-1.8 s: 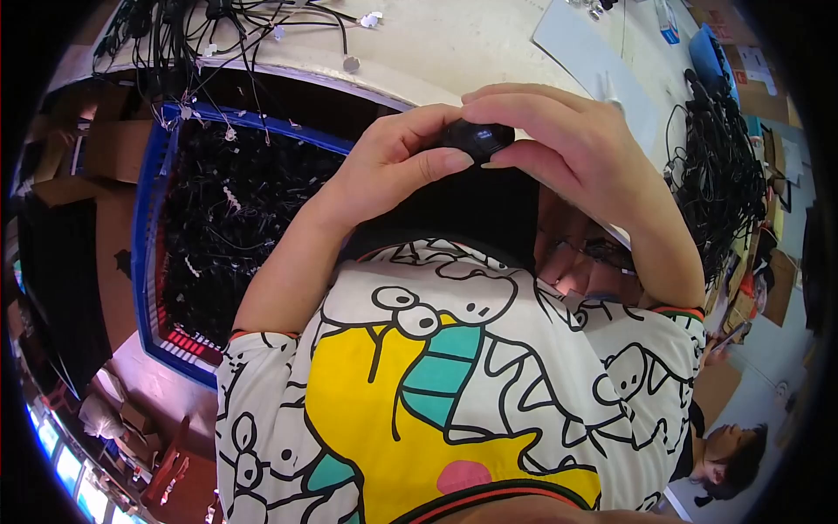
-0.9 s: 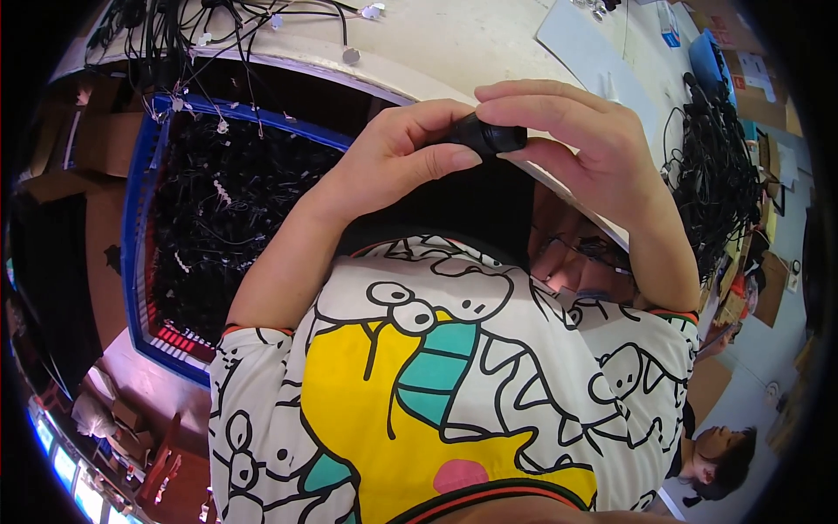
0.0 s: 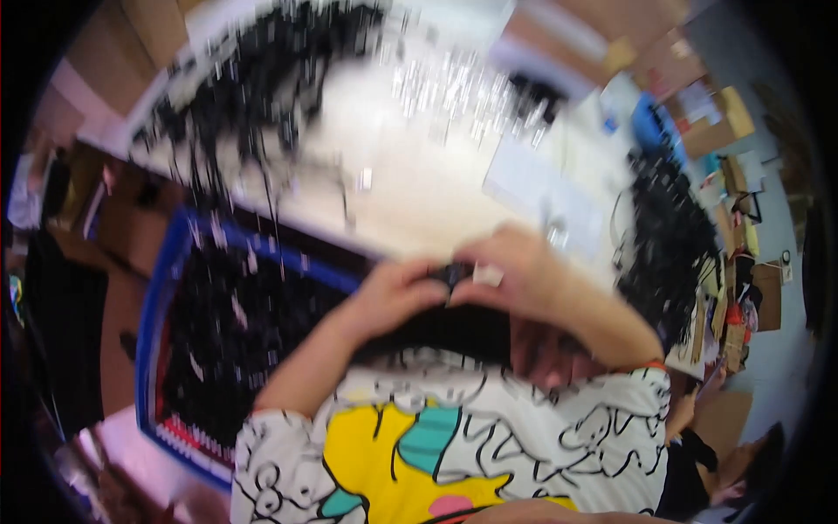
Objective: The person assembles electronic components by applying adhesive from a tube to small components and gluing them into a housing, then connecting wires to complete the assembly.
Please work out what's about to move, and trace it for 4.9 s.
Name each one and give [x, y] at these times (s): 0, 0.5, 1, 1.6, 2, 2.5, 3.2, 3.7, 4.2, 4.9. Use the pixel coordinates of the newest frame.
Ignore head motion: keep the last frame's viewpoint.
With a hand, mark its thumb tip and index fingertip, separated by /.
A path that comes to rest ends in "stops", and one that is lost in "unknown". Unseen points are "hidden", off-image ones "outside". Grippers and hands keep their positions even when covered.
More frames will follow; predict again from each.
black gooseneck lamp with cable: [449, 275] [434, 274] [436, 266] [443, 267] [446, 267] [455, 271] [464, 227] hidden hidden hidden
left hand: [443, 296]/[453, 273] [425, 292]/[438, 269] [424, 283]/[435, 262] [431, 284]/[438, 263] [435, 290]/[442, 269] [444, 290]/[444, 280] [355, 145]/[401, 118] [383, 188]/[390, 173] [375, 194]/[383, 176] [405, 203]/[410, 187]
right hand: [462, 299]/[469, 265] [450, 302]/[438, 261] [450, 296]/[450, 249] [464, 297]/[467, 262] [462, 294]/[467, 262] [473, 298]/[478, 271] [511, 323]/[474, 296] unknown

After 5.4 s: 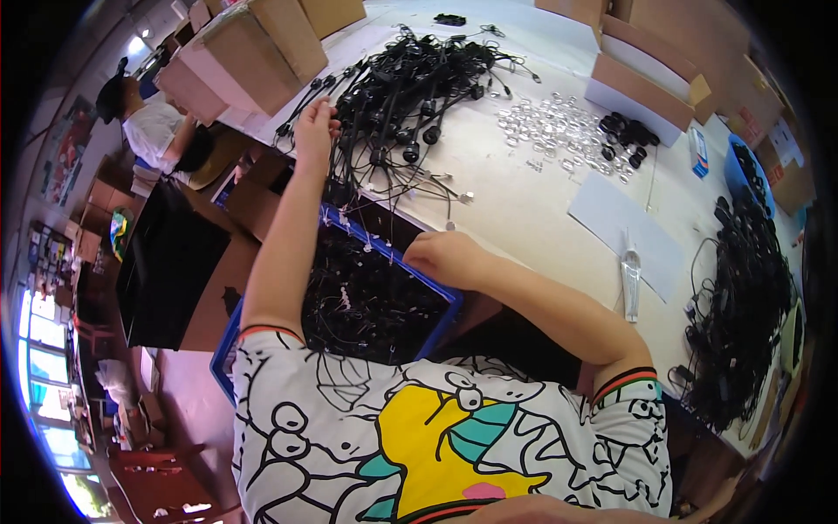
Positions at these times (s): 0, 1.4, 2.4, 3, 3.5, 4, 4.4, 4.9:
black gooseneck lamp with cable: [304, 100] [347, 62] [394, 195] [441, 251] [497, 270] [515, 268] [484, 248] [539, 293]
left hand: [326, 106]/[332, 101] [345, 51]/[344, 58] [408, 230]/[420, 236] [347, 188]/[389, 176] [444, 206]/[492, 200] [503, 241]/[529, 226] [451, 214]/[488, 189] [534, 283]/[550, 266]
right hand: [420, 267]/[418, 265] [412, 263]/[408, 263] [435, 188]/[425, 203] [498, 309]/[482, 299] [519, 337]/[518, 325] [507, 345]/[509, 330] [511, 346]/[505, 342] [576, 292]/[586, 260]

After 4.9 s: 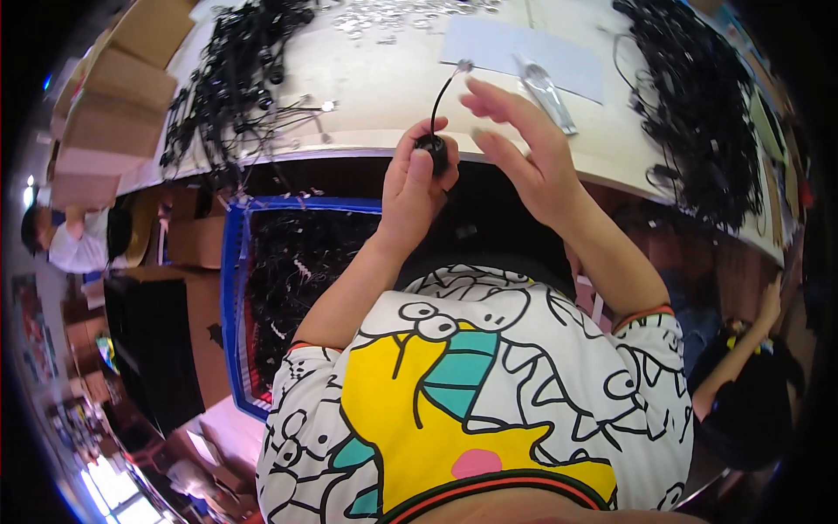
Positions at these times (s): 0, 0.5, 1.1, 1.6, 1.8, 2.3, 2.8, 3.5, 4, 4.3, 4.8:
black gooseneck lamp with cable: [432, 155] [472, 186] [487, 189] [482, 197] [478, 196] [480, 204] [486, 198] [477, 188] [466, 187] [465, 191] [479, 181]
left hand: [421, 147]/[442, 124] [496, 221]/[496, 182] [451, 174]/[457, 181] [457, 189]/[461, 190] [463, 194]/[464, 195] [463, 202]/[461, 203] [474, 194]/[477, 198] [463, 193]/[461, 200] [453, 177]/[455, 188] [453, 184]/[458, 194] [486, 242]/[480, 185]
right hand: [479, 132]/[472, 91] [461, 176]/[462, 173] [496, 197]/[496, 196] [493, 194]/[490, 200] [491, 196]/[497, 208] [494, 205]/[498, 210] [493, 194]/[490, 205] [493, 194]/[489, 185] [484, 200]/[475, 189] [481, 198]/[471, 188] [482, 137]/[463, 146]

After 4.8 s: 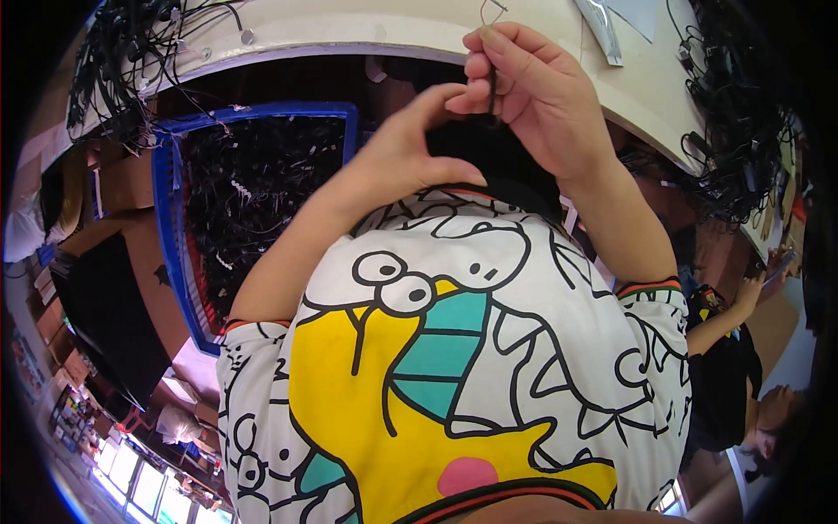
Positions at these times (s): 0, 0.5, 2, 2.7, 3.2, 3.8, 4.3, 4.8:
black gooseneck lamp with cable: [492, 98] [336, 72] [366, 108] [365, 108] [360, 110] [370, 122] stops
white glue tube: [600, 28] [600, 28] [442, 121] [442, 128] [549, 133] [511, 138] [491, 154] [467, 182]
left hand: [484, 176]/[478, 97] [380, 69]/[370, 71] [430, 121]/[419, 104] [432, 119]/[421, 100] [418, 144]/[412, 102] [417, 156]/[414, 119] [425, 152]/[418, 114] [414, 155]/[417, 120]
right hand: [506, 37]/[472, 44] [479, 137]/[447, 134] [428, 105]/[452, 116] [431, 109]/[444, 115] [501, 67]/[501, 110] [456, 79]/[458, 133] [434, 98]/[436, 135] [423, 153]/[438, 171]

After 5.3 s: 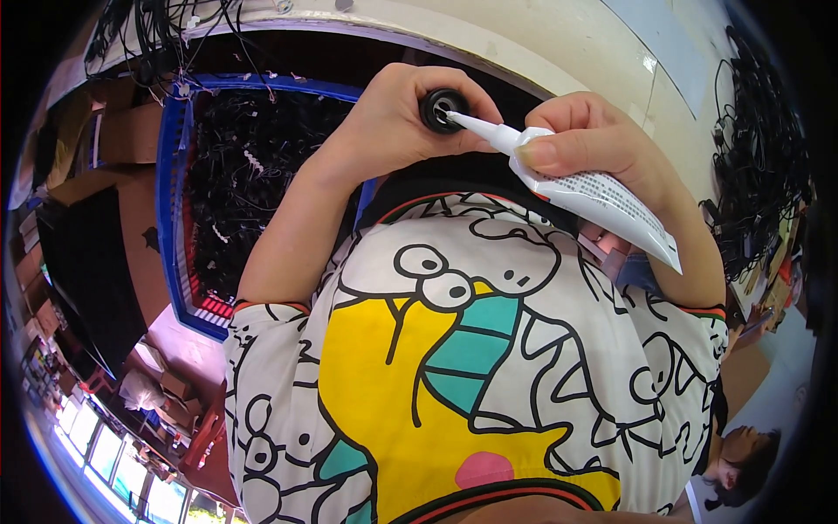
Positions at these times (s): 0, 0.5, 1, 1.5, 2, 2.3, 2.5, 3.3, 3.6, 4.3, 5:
black gooseneck lamp with cable: [444, 111] [449, 114] [452, 115] [469, 91] [490, 106] [456, 72] [435, 72] [445, 98] [457, 106] [441, 38] [436, 27]
white glue tube: [579, 189] [567, 182] [583, 186] [584, 191] [641, 72] [668, 69] stops
left hand: [467, 147]/[484, 124] [470, 145]/[484, 121] [471, 151]/[490, 126] [501, 133]/[520, 92] [503, 143]/[526, 90] [467, 117]/[477, 63] [476, 116]/[486, 28] [472, 131]/[470, 54] [477, 139]/[481, 72] [456, 79]/[461, 7] [435, 55]/[462, 29]
right hand: [538, 160]/[529, 177] [526, 148]/[517, 164] [530, 156]/[524, 174] [547, 165]/[548, 171] [629, 37]/[620, 45] [586, 118]/[601, 126] [442, 174]/[430, 120] [428, 150]/[421, 139] [431, 147]/[426, 141] outside outside

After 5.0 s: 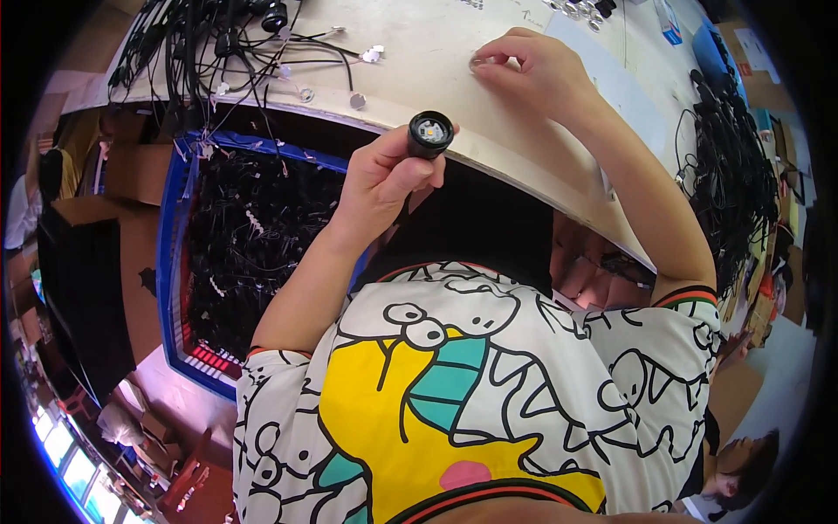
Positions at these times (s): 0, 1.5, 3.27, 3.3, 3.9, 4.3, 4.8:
black gooseneck lamp with cable: [429, 134] [457, 152] [468, 162] [469, 162] [482, 183] stops
small clear lens: [478, 63] [461, 147] hidden hidden hidden hidden hidden
black ring cap: hidden hidden [490, 155] [490, 155] [504, 175] [504, 192] [505, 181]
left hand: [429, 162]/[448, 131] [460, 182]/[471, 158] [475, 185]/[481, 163] [475, 185]/[482, 163] [488, 205]/[496, 179] [494, 209]/[500, 178] [486, 208]/[497, 181]
right hand: [484, 70]/[485, 59] [501, 143]/[474, 107] [506, 171]/[486, 134] [505, 173]/[485, 136] [508, 201]/[493, 156] [522, 196]/[488, 164] [511, 208]/[499, 156]

